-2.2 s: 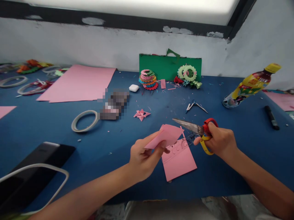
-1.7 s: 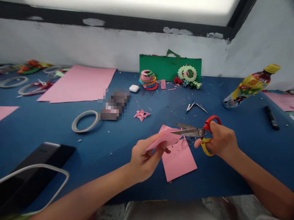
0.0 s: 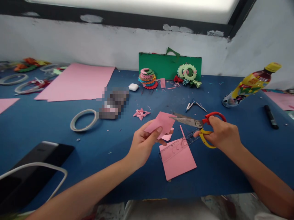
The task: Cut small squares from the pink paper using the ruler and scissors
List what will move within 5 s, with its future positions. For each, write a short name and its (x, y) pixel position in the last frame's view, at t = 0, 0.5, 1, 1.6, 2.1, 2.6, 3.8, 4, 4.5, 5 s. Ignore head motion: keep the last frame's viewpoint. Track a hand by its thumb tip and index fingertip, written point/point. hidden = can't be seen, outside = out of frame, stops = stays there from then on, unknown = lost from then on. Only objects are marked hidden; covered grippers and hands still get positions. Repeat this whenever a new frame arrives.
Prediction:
scissors with red and yellow handles: (199, 123) (201, 123) (200, 124) (201, 125) (200, 126) (200, 127) (198, 129) (198, 129) (198, 128) (202, 121)
small pink paper square: (152, 128) (152, 129) (152, 129) (152, 130) (156, 132) (155, 132) (159, 135) (161, 135) (161, 135) (152, 118)
small pink paper square: (165, 121) (167, 123) (168, 123) (168, 123) (171, 126) (171, 126) (173, 131) (174, 131) (176, 131) (162, 123)
left hand: (163, 128)/(166, 122) (161, 130)/(166, 126) (161, 131)/(165, 129) (162, 132)/(167, 130) (163, 135)/(170, 133) (163, 135)/(170, 135) (166, 137)/(174, 138) (166, 138)/(176, 137) (167, 139)/(177, 137) (157, 121)/(155, 131)
right hand: (199, 128)/(209, 124) (199, 127)/(211, 125) (200, 127)/(213, 128) (199, 128)/(212, 125) (199, 128)/(212, 128) (198, 130)/(210, 126) (198, 132)/(208, 129) (197, 132)/(208, 130) (199, 130)/(210, 132) (197, 126)/(205, 122)

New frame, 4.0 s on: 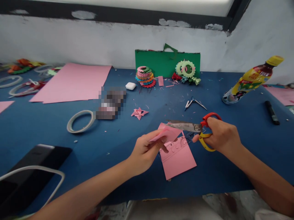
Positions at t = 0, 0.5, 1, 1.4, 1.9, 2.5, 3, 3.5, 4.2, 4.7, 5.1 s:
scissors with red and yellow handles: (198, 128) (198, 127) (201, 119) (198, 119) (197, 121) (195, 122) stops
small pink paper square: (158, 136) (158, 136) (150, 118) (145, 115) (146, 124) (157, 143) (158, 141) (154, 130) (140, 109) (138, 110) (138, 110)
small pink paper square: (171, 131) (173, 131) (160, 122) (157, 120) stops
left hand: (164, 139)/(174, 137) (165, 139)/(175, 137) (155, 120)/(154, 130) (144, 117)/(150, 108) (159, 125)/(158, 127) (155, 138)/(164, 135) (156, 138)/(167, 134) (156, 132)/(163, 128) (146, 116)/(136, 118) (155, 119)/(156, 119) (155, 115)/(156, 118)
right hand: (196, 131)/(207, 128) (198, 129)/(209, 130) (197, 124)/(204, 120) (195, 125)/(204, 123) (194, 127)/(203, 123) (194, 128)/(201, 122) (194, 128)/(201, 123) (194, 128)/(201, 123) (193, 128)/(202, 124) (193, 129)/(202, 125) (193, 129)/(203, 126)

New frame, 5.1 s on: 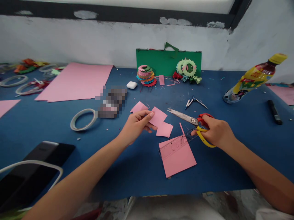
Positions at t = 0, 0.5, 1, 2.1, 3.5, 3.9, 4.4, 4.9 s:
scissors with red and yellow handles: (194, 121) (194, 121) (194, 121) (194, 121) (198, 122) (197, 125) (195, 128) (196, 130)
small pink paper square: (158, 117) (147, 114) stops
small pink paper square: (163, 130) (163, 130) (160, 128) (147, 119) hidden (142, 121) stops
small pink paper square: (169, 129) (169, 129) (169, 129) (169, 129) (161, 120) (159, 130) (158, 134) (158, 135)
left hand: (155, 114)/(156, 117) (148, 114)/(146, 109) (157, 124)/(158, 123) (156, 122)/(156, 112) (157, 122)/(156, 125) (163, 130)/(164, 125) (164, 132)/(168, 135) (162, 135)/(166, 134)
right hand: (193, 128)/(203, 125) (193, 127)/(203, 125) (193, 128)/(203, 124) (193, 127)/(203, 124) (194, 129)/(204, 123) (195, 128)/(206, 124) (196, 130)/(209, 128) (197, 131)/(209, 130)

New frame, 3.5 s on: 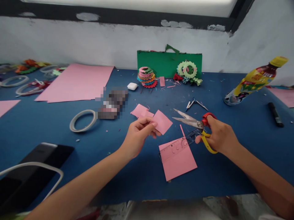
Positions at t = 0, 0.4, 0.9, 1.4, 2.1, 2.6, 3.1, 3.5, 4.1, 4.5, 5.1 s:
scissors with red and yellow handles: (199, 124) (198, 127) (196, 131) stops
small pink paper square: (162, 122) (159, 133) (159, 137) stops
left hand: (158, 124)/(157, 127) (164, 133)/(165, 127) (165, 135)/(169, 138) (163, 138)/(167, 137) (163, 137)/(168, 136) (163, 137)/(168, 137) stops
right hand: (195, 132)/(205, 125) (196, 131)/(207, 126) (197, 132)/(210, 131) (198, 134)/(210, 132) (196, 134)/(211, 134) (197, 133)/(211, 134) (197, 133)/(210, 132) (196, 133)/(209, 132) (196, 134)/(209, 132) (195, 134)/(210, 133) (195, 135)/(210, 134)

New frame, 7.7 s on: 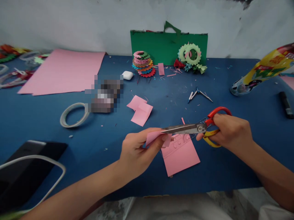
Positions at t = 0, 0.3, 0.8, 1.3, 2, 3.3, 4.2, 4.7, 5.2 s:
scissors with red and yellow handles: (201, 128) (201, 128) (202, 128) (201, 129) (202, 128) (200, 130) (199, 132) (201, 130) (196, 135)
small pink paper square: (158, 136) (158, 136) (159, 137) (159, 139) (159, 138) (161, 140) (162, 143) (162, 143) (164, 147)
left hand: (163, 136)/(170, 139) (163, 137)/(171, 137) (163, 139)/(172, 134) (164, 140)/(173, 137) (164, 138)/(170, 143) (167, 141)/(173, 147) (169, 143)/(176, 148) (168, 142)/(177, 146) (169, 146)/(174, 155)
right hand: (200, 129)/(216, 127) (199, 131)/(215, 126) (198, 131)/(214, 125) (198, 133)/(215, 128) (200, 131)/(217, 128) (199, 132)/(216, 129) (196, 134)/(213, 130) (198, 133)/(213, 128) (195, 137)/(211, 132)

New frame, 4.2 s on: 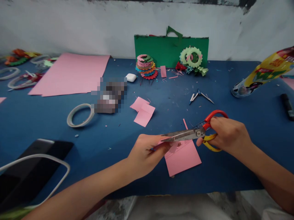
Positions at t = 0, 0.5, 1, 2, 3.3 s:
scissors with red and yellow handles: (200, 133) (202, 131) (198, 136) (199, 124) (197, 120)
small pink paper square: (164, 143) (164, 143) (166, 147) (172, 138) (153, 117)
left hand: (171, 143)/(178, 147) (170, 142)/(179, 146) (171, 146)/(176, 155) (170, 133)/(177, 142) (152, 121)/(155, 110)
right hand: (198, 135)/(214, 131) (199, 134)/(214, 129) (196, 137)/(212, 133) (199, 129)/(210, 127) (197, 126)/(202, 121)

